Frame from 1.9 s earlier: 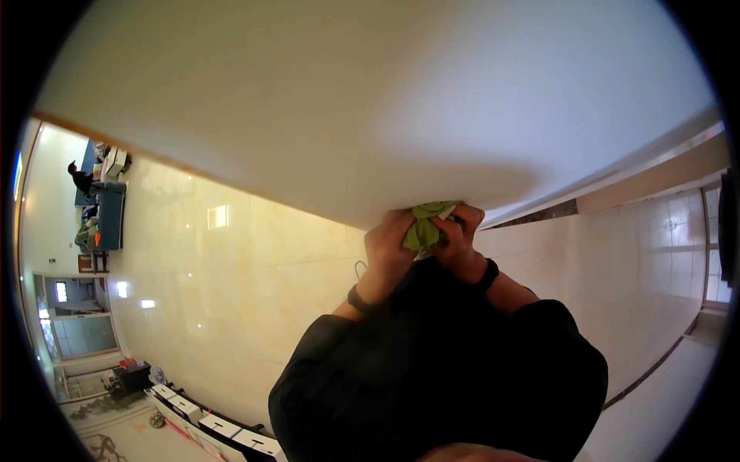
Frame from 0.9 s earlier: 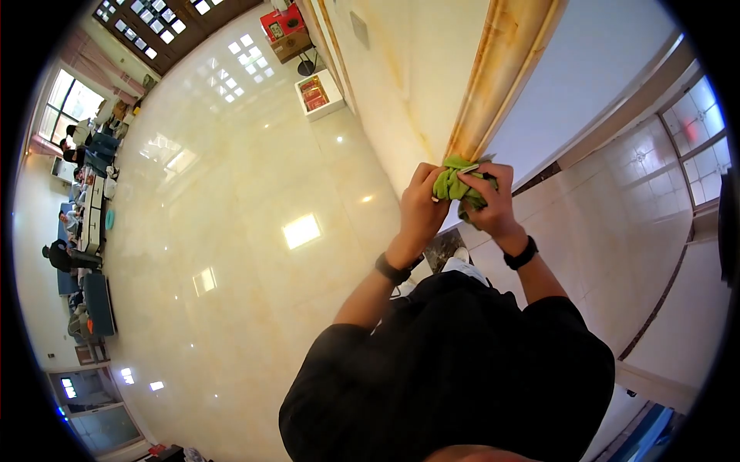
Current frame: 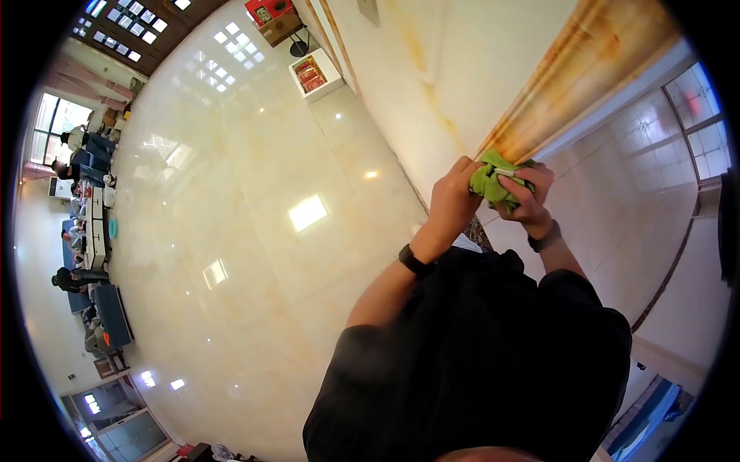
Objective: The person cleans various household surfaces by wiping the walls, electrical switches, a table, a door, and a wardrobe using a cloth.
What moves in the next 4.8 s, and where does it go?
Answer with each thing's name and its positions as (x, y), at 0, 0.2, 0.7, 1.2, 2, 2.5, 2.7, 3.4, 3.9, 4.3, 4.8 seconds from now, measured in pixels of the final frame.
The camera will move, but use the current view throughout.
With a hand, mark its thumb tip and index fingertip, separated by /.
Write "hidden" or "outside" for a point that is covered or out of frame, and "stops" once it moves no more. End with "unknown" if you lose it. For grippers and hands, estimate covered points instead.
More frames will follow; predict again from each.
green cleaning cloth: (495, 181) (511, 170) (510, 155) (475, 122) outside (421, 87) (404, 61) (438, 105) (367, 27) (355, 13) (362, 25)
left hand: (484, 185)/(486, 169) (494, 174)/(496, 153) (479, 142)/(500, 126) (449, 111)/(467, 104) (401, 6)/outside (405, 89)/(422, 71) (395, 66)/(405, 49) (419, 98)/(441, 82) (362, 32)/(367, 17) (354, 13)/(357, 5) (355, 23)/(364, 13)
right hand: (492, 190)/(499, 178) (507, 180)/(516, 172) (526, 146)/(548, 152) (467, 117)/(484, 125) (400, 9)/outside (417, 100)/(426, 80) (405, 82)/(412, 53) (437, 118)/(451, 100) (363, 40)/(369, 16) (350, 23)/(352, 3) (362, 37)/(368, 20)

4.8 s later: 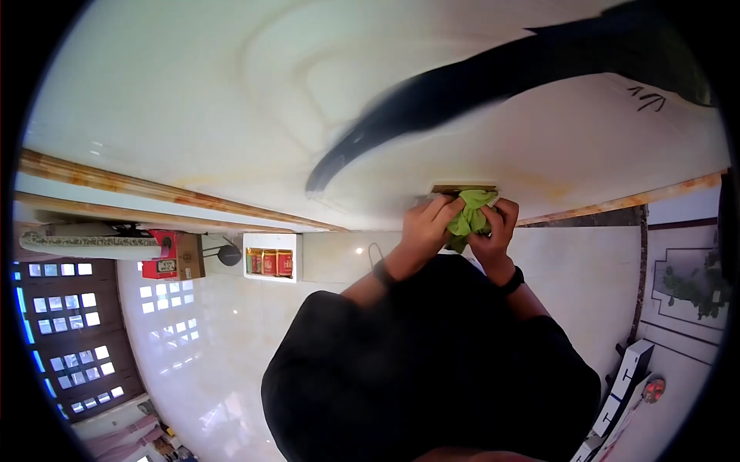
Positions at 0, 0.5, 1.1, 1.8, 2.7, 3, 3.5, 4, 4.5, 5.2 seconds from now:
green cleaning cloth: (471, 214) (369, 212) (412, 199) (315, 197) (325, 215) (390, 216) (599, 215) (608, 212) (622, 232) (682, 271)
left hand: (451, 217)/(459, 200) (363, 213)/(358, 196) (390, 206)/(391, 174) (312, 193)/(299, 170) (326, 215)/(323, 208) (385, 217)/(385, 209) (585, 220)/(596, 207) (599, 218)/(605, 206) (611, 241)/(615, 221) (677, 269)/(683, 265)
right hand: (473, 222)/(481, 204) (379, 221)/(367, 202) (424, 207)/(419, 178) (344, 202)/(313, 179) (342, 229)/(327, 213) (409, 227)/(400, 213) (598, 227)/(610, 216) (613, 221)/(617, 215) (627, 240)/(635, 230) (681, 277)/(686, 274)

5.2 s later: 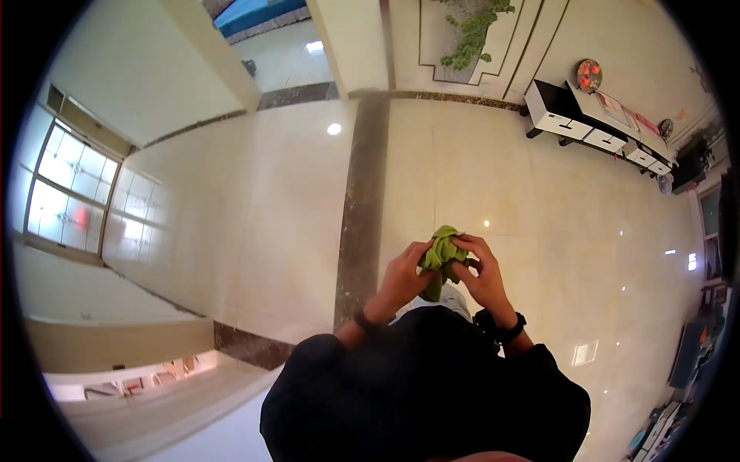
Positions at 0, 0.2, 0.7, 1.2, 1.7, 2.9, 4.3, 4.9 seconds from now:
green cleaning cloth: (443, 255) (446, 184) (440, 58) (452, 13) outside outside outside outside
left hand: (437, 269)/(432, 242) (445, 189)/(436, 174) (441, 65)/(430, 59) (451, 18)/(450, 11) outside outside (484, 2)/outside outside
right hand: (456, 266)/(455, 240) (452, 210)/(456, 168) (453, 71)/(443, 45) (463, 18)/(454, 8) (485, 2)/outside outside (491, 5)/outside outside

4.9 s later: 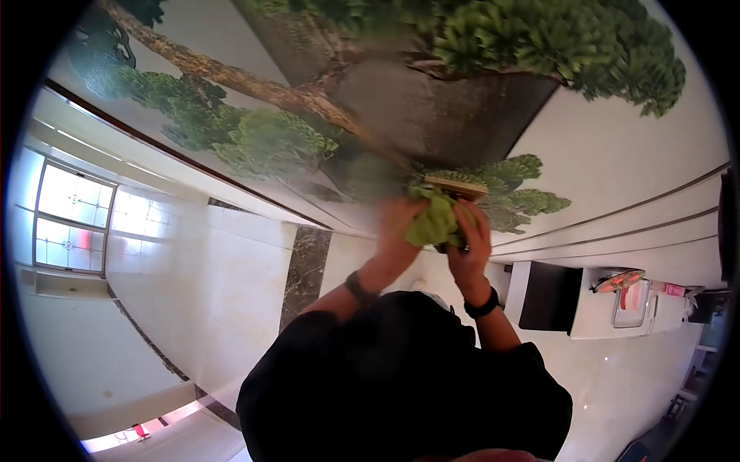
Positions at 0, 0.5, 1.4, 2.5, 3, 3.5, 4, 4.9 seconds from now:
green cleaning cloth: (434, 221) (398, 204) (278, 174) (450, 198) (480, 188) (512, 230) (453, 232) (198, 181)
left hand: (426, 222)/(424, 203) (392, 213)/(388, 190) (288, 177)/(269, 162) (437, 207)/(441, 174) (471, 194)/(474, 163) (501, 234)/(510, 215) (443, 231)/(448, 218) (196, 185)/(190, 174)
right hand: (452, 234)/(453, 208) (411, 219)/(402, 195) (298, 186)/(274, 160) (459, 213)/(467, 182) (484, 198)/(501, 166) (507, 230)/(527, 218) (451, 230)/(467, 216) (209, 189)/(200, 169)

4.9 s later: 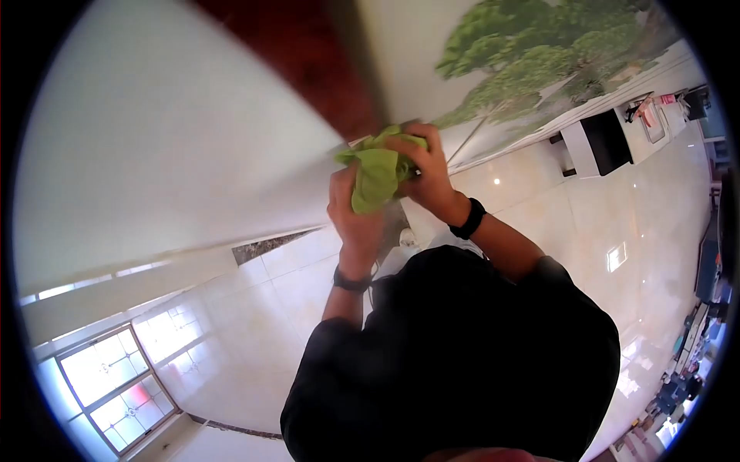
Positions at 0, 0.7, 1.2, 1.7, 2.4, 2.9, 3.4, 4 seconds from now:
green cleaning cloth: (379, 167) (382, 185) (487, 364) (451, 461) outside outside outside outside
left hand: (377, 178)/(363, 160) (381, 191)/(369, 180) (481, 366)/(488, 358) (451, 460)/(458, 461) outside outside outside outside
right hand: (389, 177)/(385, 140) (393, 191)/(393, 169) (483, 368)/(496, 363) (444, 461)/outside outside outside outside outside

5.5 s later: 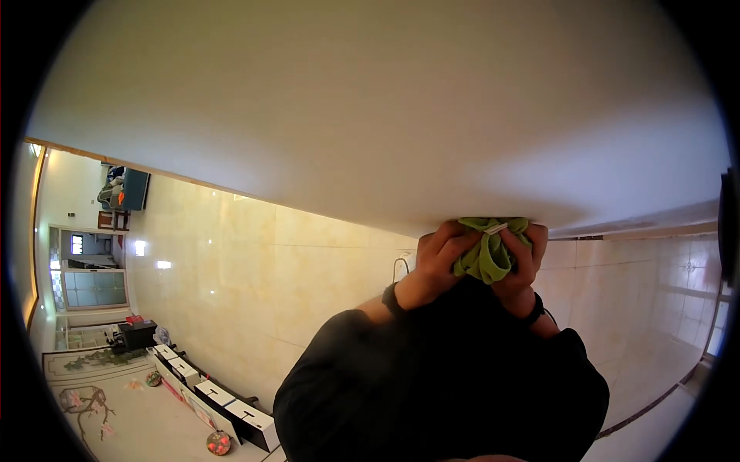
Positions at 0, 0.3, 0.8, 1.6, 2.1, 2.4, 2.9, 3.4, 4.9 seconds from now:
green cleaning cloth: (489, 247) (473, 249) (442, 251) (466, 248) (454, 251) (517, 250) (465, 251) (481, 252) (452, 251)
left hand: (476, 247)/(477, 227) (466, 248)/(463, 233) (439, 245)/(432, 235) (458, 248)/(456, 233) (451, 252)/(443, 236) (499, 249)/(508, 233) (458, 257)/(454, 236) (467, 254)/(470, 236) (434, 261)/(440, 234)
right hand: (485, 242)/(501, 226) (474, 246)/(485, 229) (450, 257)/(447, 235) (470, 251)/(478, 229) (470, 261)/(464, 233) (516, 246)/(532, 228) (484, 257)/(477, 232) (483, 249)/(493, 233) (456, 244)/(471, 224)

